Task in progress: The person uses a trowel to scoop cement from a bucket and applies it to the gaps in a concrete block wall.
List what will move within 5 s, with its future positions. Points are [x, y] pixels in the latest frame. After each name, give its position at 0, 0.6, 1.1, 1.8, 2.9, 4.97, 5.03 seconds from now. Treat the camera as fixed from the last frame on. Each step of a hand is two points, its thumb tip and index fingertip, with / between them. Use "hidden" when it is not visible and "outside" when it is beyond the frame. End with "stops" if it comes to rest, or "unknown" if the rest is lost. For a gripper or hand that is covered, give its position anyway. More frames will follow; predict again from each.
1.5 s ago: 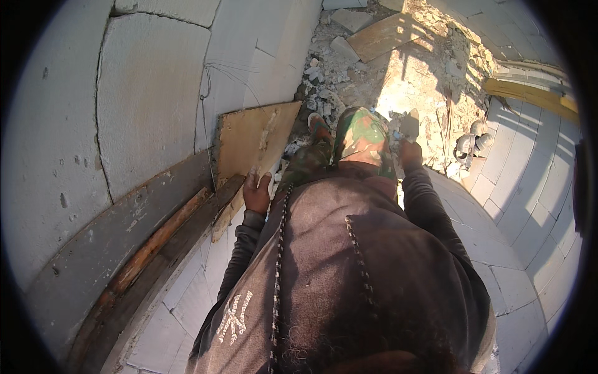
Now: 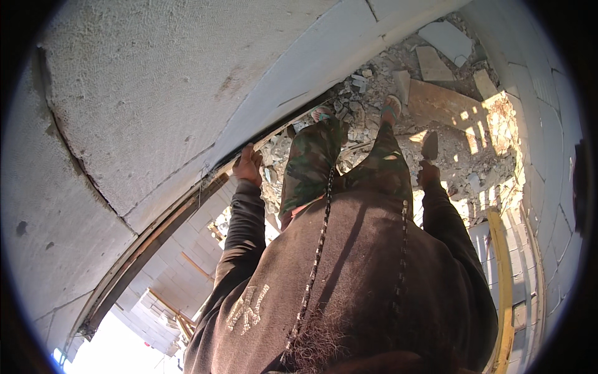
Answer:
metal trowel with wooden handle: [430, 149] [433, 133] [432, 140] [417, 108] [313, 193] [460, 146] [451, 138]
left hand: [248, 145]/[250, 145] [248, 145]/[251, 144] [252, 143]/[253, 144] [236, 157]/[247, 143] [242, 144]/[251, 144] [234, 152]/[245, 140] [235, 155]/[246, 143]
right hand: [421, 159]/[420, 163] [426, 144]/[426, 150] [424, 151]/[425, 157] [423, 136]/[420, 128] [315, 179]/[312, 176] [458, 171]/[460, 166] [452, 160]/[453, 156]

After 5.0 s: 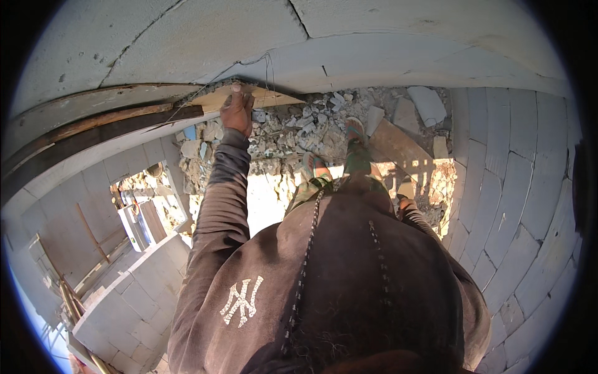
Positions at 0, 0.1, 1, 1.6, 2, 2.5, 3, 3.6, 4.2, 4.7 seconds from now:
metal trowel with wooden handle: [406, 189] [402, 179] [401, 130] [382, 93] [345, 97] hidden hidden [252, 134] [270, 125] hidden
left hand: [233, 89]/[240, 89] [230, 92]/[237, 92] [286, 222]/[286, 229] [287, 237]/[301, 238] [285, 247]/[301, 250] [300, 245]/[304, 247] [409, 189]/[412, 185] [398, 118]/[396, 126] [403, 165]/[400, 168] [331, 241]/[334, 241]
right hand: [397, 208]/[399, 205] [396, 197]/[397, 195] [400, 144]/[402, 143] [389, 113]/[393, 108] [360, 108]/[359, 103] [307, 104]/[305, 101] [296, 94]/[292, 93] [258, 119]/[257, 120] [281, 120]/[283, 113] [302, 122]/[300, 119]

